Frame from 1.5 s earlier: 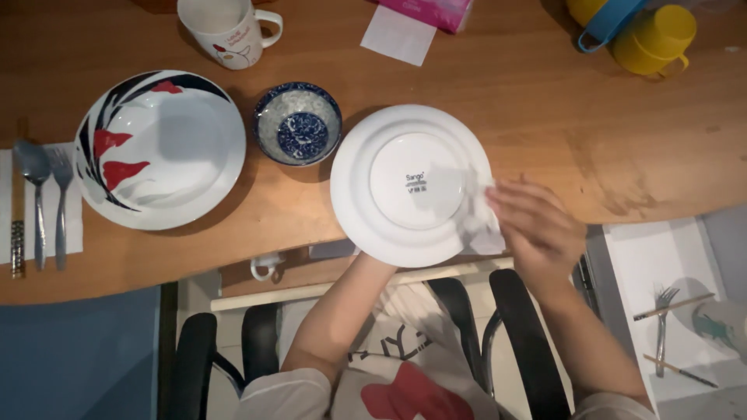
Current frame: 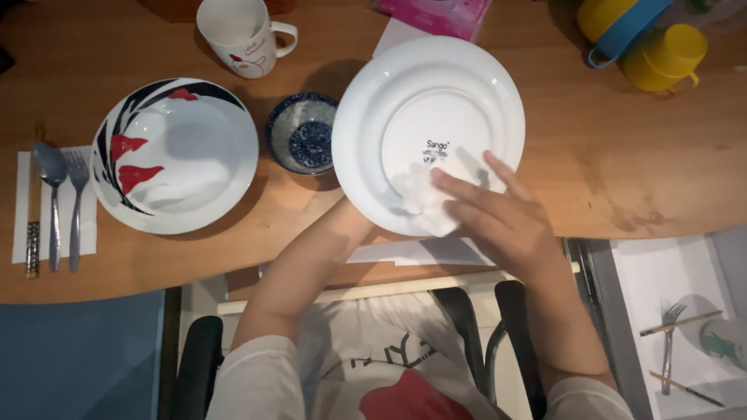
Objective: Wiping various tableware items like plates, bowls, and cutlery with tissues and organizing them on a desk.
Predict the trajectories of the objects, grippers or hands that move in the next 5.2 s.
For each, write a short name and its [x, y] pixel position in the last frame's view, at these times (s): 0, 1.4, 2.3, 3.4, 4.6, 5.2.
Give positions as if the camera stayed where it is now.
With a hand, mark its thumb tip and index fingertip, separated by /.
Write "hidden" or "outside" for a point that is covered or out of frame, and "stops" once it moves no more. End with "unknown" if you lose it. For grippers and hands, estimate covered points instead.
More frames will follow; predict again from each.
crumpled white tissue: [427, 201] [426, 134] [378, 78] [392, 86] [425, 44] [500, 141]
left hand: [411, 134]/[440, 127] [351, 166]/[376, 159] [340, 153]/[367, 145] [424, 127]/[459, 117] [422, 124]/[453, 115] [374, 134]/[400, 127]
right hand: [451, 215]/[448, 206] [406, 208]/[427, 124] [381, 140]/[382, 76] [393, 89]/[386, 71] [465, 79]/[412, 66] [504, 197]/[498, 129]

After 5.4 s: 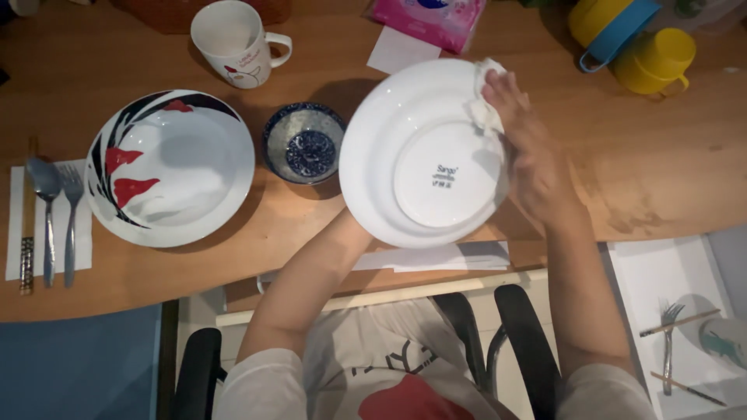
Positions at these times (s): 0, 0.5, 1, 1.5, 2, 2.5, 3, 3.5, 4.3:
white deep plate with red and black flower pattern: [426, 153] [415, 138] [414, 137] [405, 124] [409, 124] [413, 122] [406, 114] [398, 112] [400, 117]
crumpled white tissue: [487, 97] [479, 170] [328, 183] [359, 214] [335, 139] [465, 74] [415, 183] [410, 163] [435, 85]
left hand: [365, 140]/[391, 131] [345, 158]/[371, 147] [313, 223]/[342, 205] [316, 260]/[342, 238] [319, 271]/[344, 244] [305, 189]/[326, 166] [298, 199]/[318, 172] [304, 196]/[321, 169] [403, 133]/[413, 98]
right hand: [525, 156]/[489, 89] [471, 218]/[482, 153] [323, 262]/[332, 175] [361, 274]/[358, 199] [331, 188]/[334, 117] [485, 114]/[466, 78] [397, 238]/[418, 186] [435, 189]/[411, 161] [409, 167]/[425, 100]

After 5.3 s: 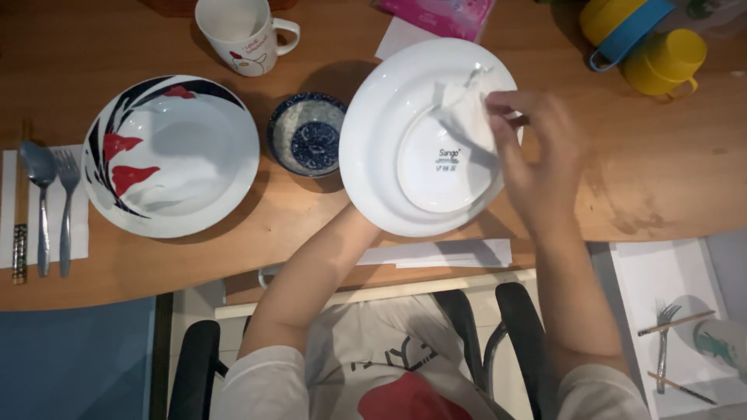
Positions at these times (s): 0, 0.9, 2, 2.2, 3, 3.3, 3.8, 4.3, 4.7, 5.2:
white deep plate with red and black flower pattern: [430, 138] [435, 146] [415, 127] [415, 130] [426, 135] [426, 138] [423, 138] [425, 141] [426, 143] [427, 150]
crumpled white tissue: [473, 114] [411, 132] [457, 197] [440, 196] [449, 197] [401, 187] [395, 190] [385, 170] [410, 108] [394, 137]
left hand: [411, 130]/[443, 121] [367, 137]/[392, 129] [341, 185]/[364, 173] [337, 194]/[360, 181] [431, 147]/[451, 131] [431, 150]/[449, 133] [435, 166]/[446, 145] [432, 161]/[443, 139] [434, 147]/[447, 126] [424, 141]/[441, 120]
right hand: [493, 117]/[490, 96] [429, 130]/[421, 117] [468, 196]/[471, 188] [457, 205]/[456, 197] [467, 214]/[462, 199] [406, 199]/[411, 190] [406, 205]/[407, 195] [405, 182]/[394, 161] [432, 119]/[419, 101] [425, 142]/[406, 131]

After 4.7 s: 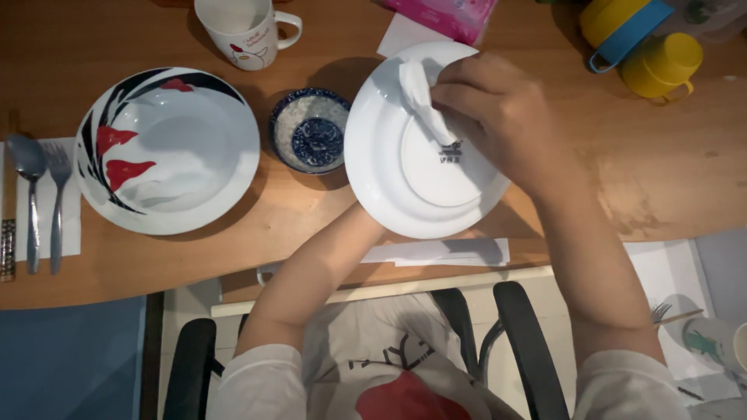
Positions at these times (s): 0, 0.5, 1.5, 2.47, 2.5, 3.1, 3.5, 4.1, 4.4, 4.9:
crumpled white tissue: [423, 103] [406, 131] [490, 109] [486, 143] [487, 148] [415, 205] [461, 181] [468, 154] [432, 131] [494, 95]
left hand: [440, 144]/[453, 123] [431, 137]/[447, 117] [419, 136]/[447, 122] [404, 115]/[453, 111] [403, 114]/[453, 111] [414, 132]/[441, 119] [415, 140]/[440, 126] [405, 140]/[436, 134] [403, 139]/[436, 131] [407, 134]/[438, 127]
right hand: [444, 114]/[433, 95] [436, 137]/[418, 125] [494, 119]/[506, 109] [488, 148]/[498, 142] [487, 154]/[497, 149] [437, 230]/[429, 210] [468, 207]/[466, 187] [414, 242]/[467, 157] [388, 230]/[429, 130] [485, 125]/[488, 84]

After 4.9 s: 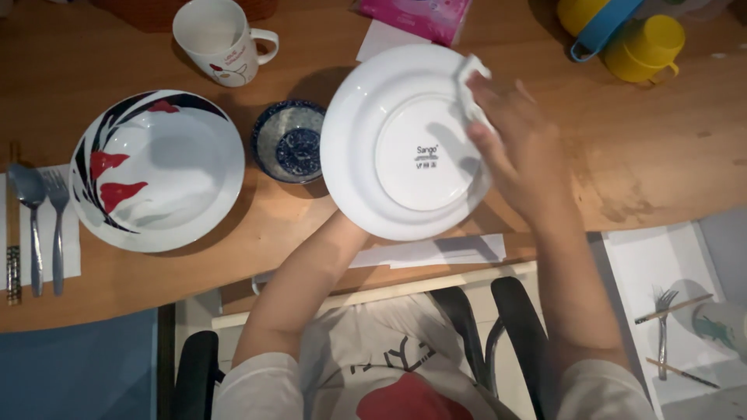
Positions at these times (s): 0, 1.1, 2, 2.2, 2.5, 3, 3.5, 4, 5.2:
white deep plate with red and black flower pattern: [409, 142] [411, 137] [408, 142] [407, 137] [412, 144] [462, 114] [447, 103] [438, 102] [444, 112]
crumpled white tissue: [472, 93] [436, 217] [458, 212] [482, 183] [450, 221] [548, 143] [535, 145] [544, 147] [425, 28]
left hand: [395, 137]/[426, 127] [387, 133]/[415, 121] [312, 168]/[340, 152] [311, 170]/[340, 153] [390, 112]/[413, 96] [386, 99]/[407, 79] [375, 98]/[419, 82] [375, 104]/[416, 91] [394, 105]/[423, 91]
right hand: [464, 124]/[466, 83] [426, 256]/[426, 208] [467, 224]/[460, 201] [479, 209]/[474, 177] [460, 209]/[455, 194] [548, 171]/[555, 151] [513, 136]/[513, 121] [550, 130]/[549, 126] [371, 149]/[407, 55]

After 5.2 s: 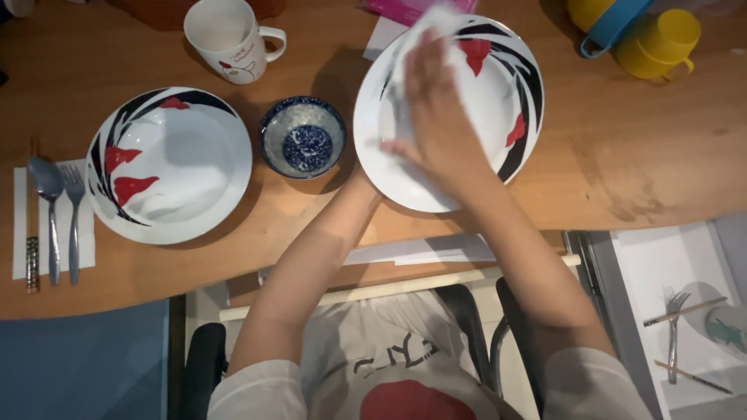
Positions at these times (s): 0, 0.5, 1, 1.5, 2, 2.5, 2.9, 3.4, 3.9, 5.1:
white deep plate with red and black flower pattern: [448, 113] [448, 118] [443, 114] [428, 99] [487, 121] [448, 141] [434, 135] [432, 135] [438, 140] [437, 127]
crumpled white tissue: [430, 29] [458, 21] [375, 182] [536, 252] [525, 242] [528, 162] [511, 134] [528, 148] [539, 192] [550, 168]
left hand: [398, 105]/[427, 91] [349, 126]/[369, 108] [380, 140]/[392, 113] [451, 155]/[448, 121] [482, 183]/[452, 138] [385, 171]/[401, 164] [385, 185]/[405, 193] [372, 181]/[378, 196] [384, 182]/[387, 179] [376, 217]/[371, 221]
right hand: [375, 148]/[411, 55] [394, 121]/[449, 35] [385, 246]/[377, 174] [543, 227]/[524, 219] [544, 183]/[544, 165] [519, 112]/[514, 102] [484, 86]/[474, 82] [497, 101]/[497, 92] [512, 152]/[518, 119] [538, 113]/[543, 100]

